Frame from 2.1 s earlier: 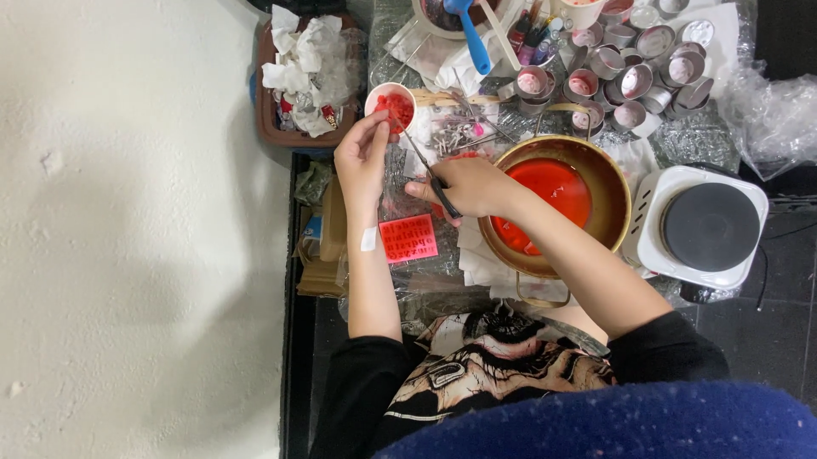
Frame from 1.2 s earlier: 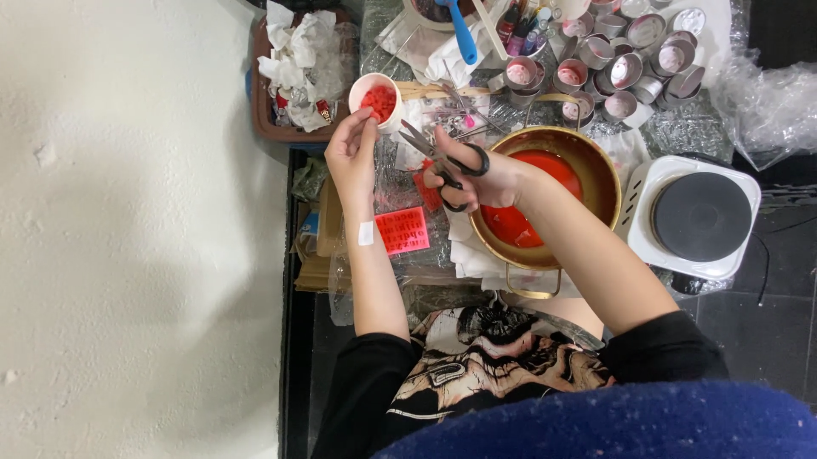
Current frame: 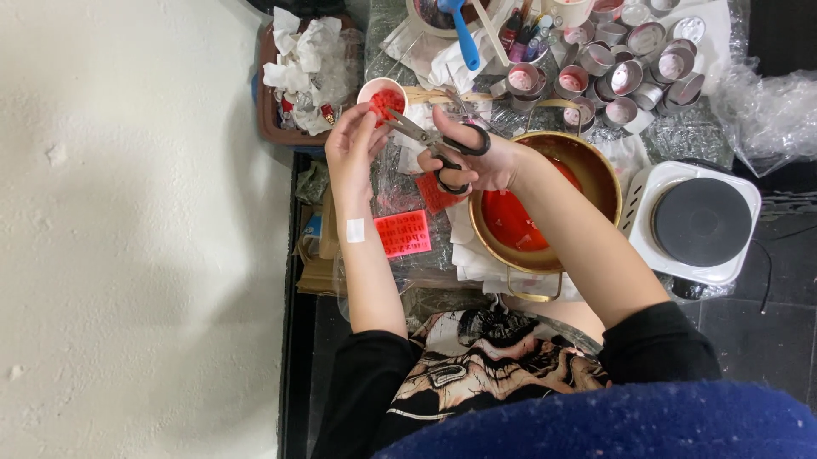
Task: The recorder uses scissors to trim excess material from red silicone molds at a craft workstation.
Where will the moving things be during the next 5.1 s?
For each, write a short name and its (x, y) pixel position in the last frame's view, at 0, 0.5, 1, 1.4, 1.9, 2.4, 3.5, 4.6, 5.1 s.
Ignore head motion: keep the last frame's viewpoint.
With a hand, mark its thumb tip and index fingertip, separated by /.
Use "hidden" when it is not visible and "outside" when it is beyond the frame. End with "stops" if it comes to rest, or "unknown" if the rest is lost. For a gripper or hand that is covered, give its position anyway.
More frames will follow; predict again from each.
black-handled scissors: (435, 142) (431, 136) (500, 215) (524, 275) (530, 280) (530, 283) (532, 283) (532, 281) (529, 290)
small red wax piece: (378, 111) (371, 104) (426, 162) (506, 212) (517, 219) (518, 220) (524, 220) (515, 214) (507, 229)
left hand: (369, 116)/(369, 105) (359, 103)/(363, 94) (423, 167)/(424, 152) (496, 218)/(495, 204) (505, 226)/(505, 208) (505, 226)/(507, 210) (515, 232)/(523, 212) (502, 218)/(507, 201) (502, 234)/(503, 211)
right hand: (440, 109)/(444, 166) (440, 98)/(443, 157) (484, 248)/(500, 256) (503, 321)/(520, 303) (509, 319)/(528, 309) (515, 326)/(528, 312) (513, 322)/(531, 312) (524, 328)/(531, 317) (520, 339)/(527, 321)

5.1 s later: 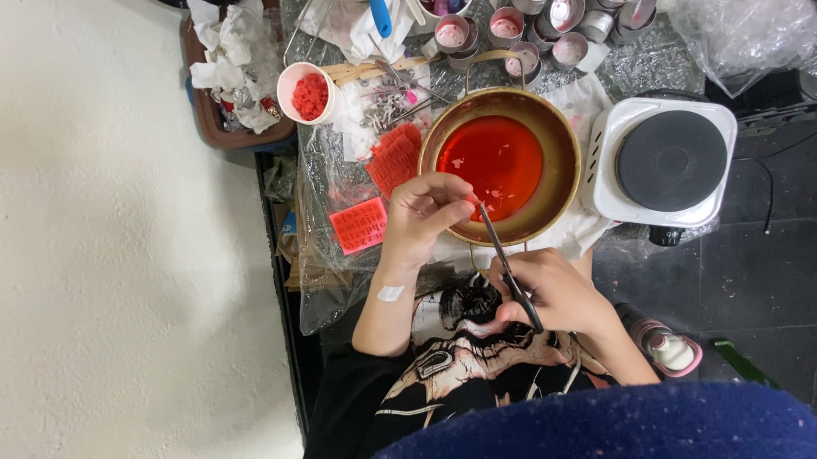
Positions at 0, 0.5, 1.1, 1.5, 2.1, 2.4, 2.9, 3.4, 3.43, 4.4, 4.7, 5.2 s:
black-handled scissors: (504, 261) (506, 266) (513, 267) (512, 266) (516, 265) (517, 265) (525, 263) (525, 258) (525, 257) (560, 242) (558, 244) (540, 253)
small red wax piece: (472, 200) (477, 211) (481, 203) (484, 204) (488, 205) (489, 207) (499, 202) (497, 193) (498, 193) (322, 95) hidden hidden
left hand: (468, 206)/(464, 181) (474, 222)/(471, 211) (473, 207)/(475, 198) (474, 207)/(476, 197) (481, 210)/(481, 204) (477, 210)/(485, 200) (490, 210)/(497, 200) (489, 199)/(492, 191) (488, 198)/(491, 191) (333, 104)/(327, 100) (313, 101)/(306, 102) (347, 126)/(349, 118)
right hand: (496, 317)/(510, 292) (494, 318)/(513, 294) (499, 315)/(519, 294) (496, 311)/(514, 291) (500, 312)/(523, 292) (503, 315)/(524, 293) (504, 305)/(524, 286) (513, 303)/(527, 287) (513, 302)/(527, 287) (626, 241)/(557, 284) (617, 245)/(550, 285) (589, 259)/(532, 292)

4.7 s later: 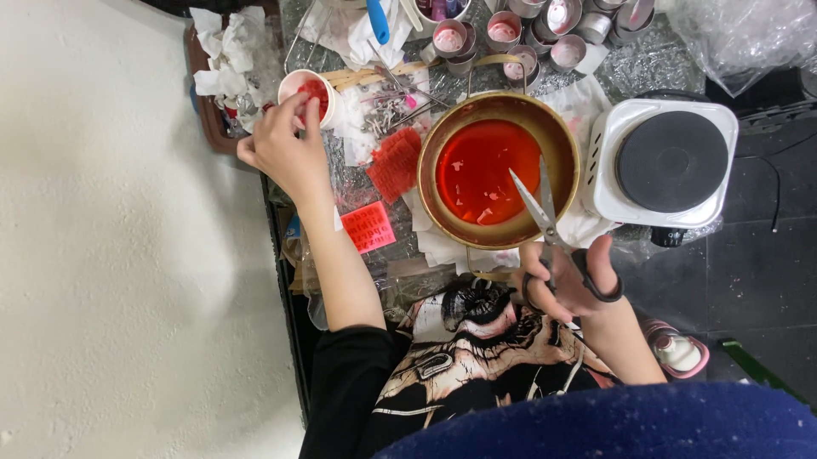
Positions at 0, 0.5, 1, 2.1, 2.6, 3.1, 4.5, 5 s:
black-handled scissors: (555, 238) (538, 247) (532, 261) (536, 242) (546, 237) (580, 182) (594, 182) (577, 171)
red rectangular lettered sheet: (396, 168) (396, 168) (396, 168) (397, 160) (380, 161) (516, 193) (520, 196) (513, 196)
left hand: (311, 99)/(305, 100) (345, 123)/(346, 115) (493, 160)/(501, 158) (403, 175)/(381, 150) (370, 156)/(353, 138) (494, 192)/(488, 177) (414, 154)/(410, 150) (490, 185)/(496, 175)
right hand: (614, 238)/(548, 280) (586, 253)/(530, 286) (574, 256)/(525, 285) (568, 263)/(524, 280) (575, 258)/(527, 274) (528, 203)/(536, 202) (550, 202)/(550, 198) (534, 200)/(542, 204)

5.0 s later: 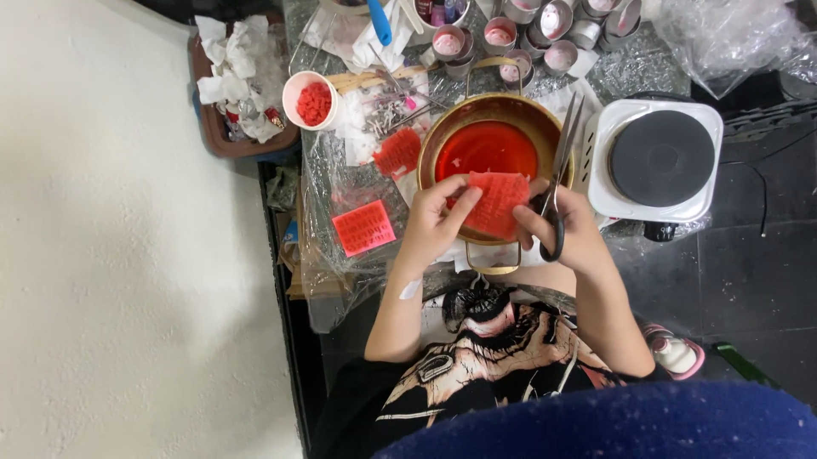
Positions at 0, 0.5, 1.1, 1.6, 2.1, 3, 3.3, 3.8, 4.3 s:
black-handled scissors: (557, 182) (555, 171) (569, 164) (564, 173) (553, 184) (501, 245) (500, 248) (513, 254) (515, 255)
red rectangular lettered sheet: (495, 204) (490, 194) (480, 196) (463, 192) (440, 184) (444, 184) (442, 189) (441, 179) (450, 181)
left hand: (476, 197)/(482, 188) (483, 209)/(485, 184) (474, 204)/(470, 174) (473, 201)/(466, 169) (453, 196)/(451, 181) (455, 196)/(454, 177) (456, 196)/(451, 178) (451, 197)/(450, 192) (457, 199)/(457, 200)
right hand: (518, 210)/(525, 214) (515, 199)/(519, 195) (528, 190)/(527, 195) (526, 191)/(523, 193) (517, 207)/(516, 212) (484, 282)/(501, 281) (484, 286)/(503, 281) (511, 305)/(520, 292) (513, 304)/(521, 292)

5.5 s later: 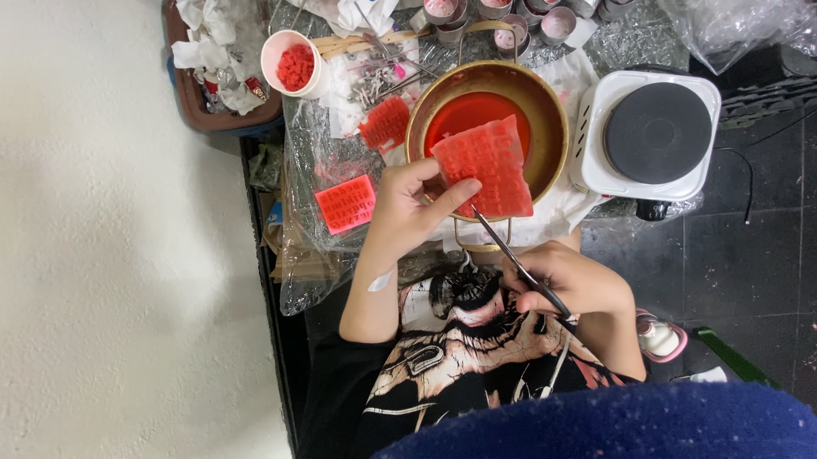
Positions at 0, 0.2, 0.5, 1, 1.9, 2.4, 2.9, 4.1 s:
red rectangular lettered sheet: (485, 170) (486, 171) (485, 163) (460, 150) (462, 157) (444, 170) (443, 175) (437, 194)
left hand: (471, 185)/(470, 174) (475, 191)/(464, 187) (478, 184)/(473, 173) (459, 175)/(446, 140) (463, 183)/(453, 149) (459, 186)/(444, 150) (457, 188)/(438, 159) (456, 200)/(451, 180)
right hand: (519, 309)/(532, 291) (522, 311)/(533, 294) (512, 304)/(523, 288) (502, 305)/(518, 278) (508, 303)/(520, 280) (508, 303)/(522, 281) (505, 304)/(519, 279) (487, 288)/(507, 264)

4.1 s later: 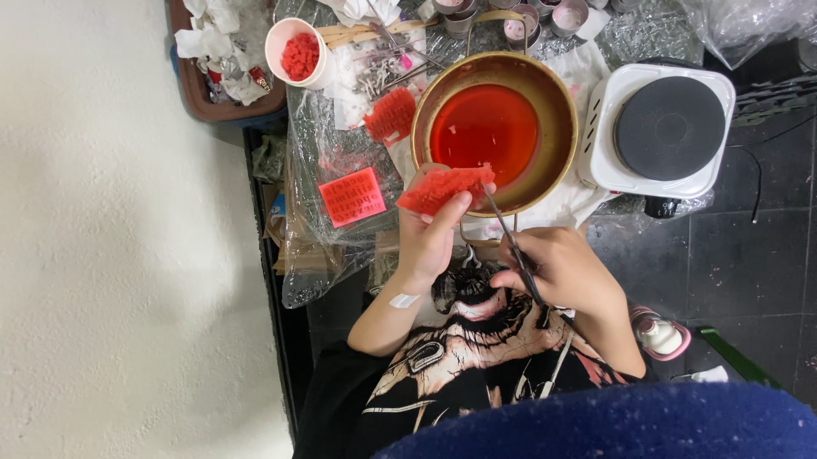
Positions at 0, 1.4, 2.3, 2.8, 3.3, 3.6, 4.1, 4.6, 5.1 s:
black-handled scissors: (516, 251) (548, 163) (541, 175) (494, 232) (494, 232) (494, 233) (492, 236) (499, 253) (510, 259)
red rectangular lettered sheet: (446, 189) (425, 174) (459, 201) (463, 200) (465, 201) (465, 201) (463, 204) stops
left hand: (464, 196)/(460, 175) (432, 178)/(381, 145) (475, 214)/(472, 203) (471, 199)/(466, 194) (478, 204)/(471, 197) (477, 204)/(470, 199) (476, 205)/(469, 201) (469, 213)/(460, 209) (468, 220)/(460, 214)
right hand: (493, 285)/(514, 261) (499, 192)/(502, 193) (498, 213)/(491, 193) (476, 282)/(489, 262) (482, 286)/(491, 264) (476, 283)/(490, 259) (474, 291)/(493, 263) (502, 307)/(502, 279) (509, 305)/(511, 279)

